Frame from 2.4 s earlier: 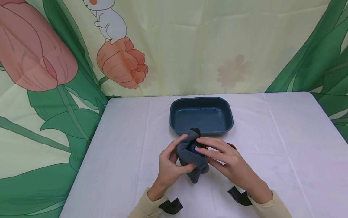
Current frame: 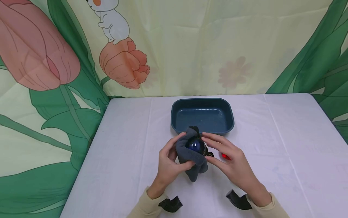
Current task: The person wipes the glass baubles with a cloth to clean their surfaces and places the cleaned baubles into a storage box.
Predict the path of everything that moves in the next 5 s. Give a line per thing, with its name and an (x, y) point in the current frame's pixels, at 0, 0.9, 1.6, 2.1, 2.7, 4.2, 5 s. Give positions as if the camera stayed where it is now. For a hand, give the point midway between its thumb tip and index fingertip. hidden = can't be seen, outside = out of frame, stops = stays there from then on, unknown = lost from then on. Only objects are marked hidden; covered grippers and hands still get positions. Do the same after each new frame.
dark gray cloth: (190, 156) (192, 157) (191, 157) (191, 158) (191, 159) (187, 159) (183, 163)
blue glass bauble: (195, 145) (199, 146) (196, 145) (197, 147) (197, 150) (199, 142) (197, 121)
left hand: (191, 148) (193, 148) (192, 147) (191, 147) (192, 148) (185, 148) (182, 154)
right hand: (206, 151) (205, 150) (201, 156) (203, 152) (201, 155) (204, 145) (199, 121)

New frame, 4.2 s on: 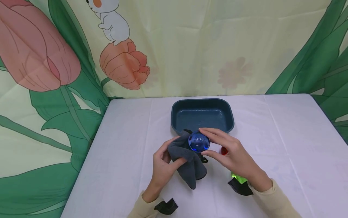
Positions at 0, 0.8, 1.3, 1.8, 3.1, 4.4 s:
dark gray cloth: (188, 159) (184, 164) (183, 166) (183, 168) stops
blue glass bauble: (199, 142) (197, 121) (193, 122) (192, 121) (186, 126) (186, 126)
left hand: (185, 148) (182, 155) (181, 157) stops
right hand: (204, 145) (199, 121) (194, 121) (193, 121) (196, 114) (225, 143)

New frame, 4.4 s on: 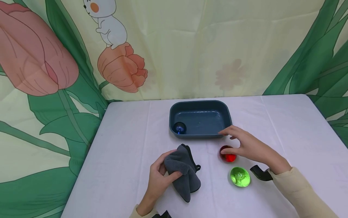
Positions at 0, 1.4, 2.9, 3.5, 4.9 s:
dark gray cloth: (183, 171) (182, 171) (191, 159) stops
red glass bauble: (228, 154) (227, 153) (202, 147) (198, 148) (195, 150)
left hand: (181, 161) (179, 160) (192, 150) (197, 152) (193, 152)
right hand: (222, 144) (228, 154) (205, 148) (200, 148) (203, 155)

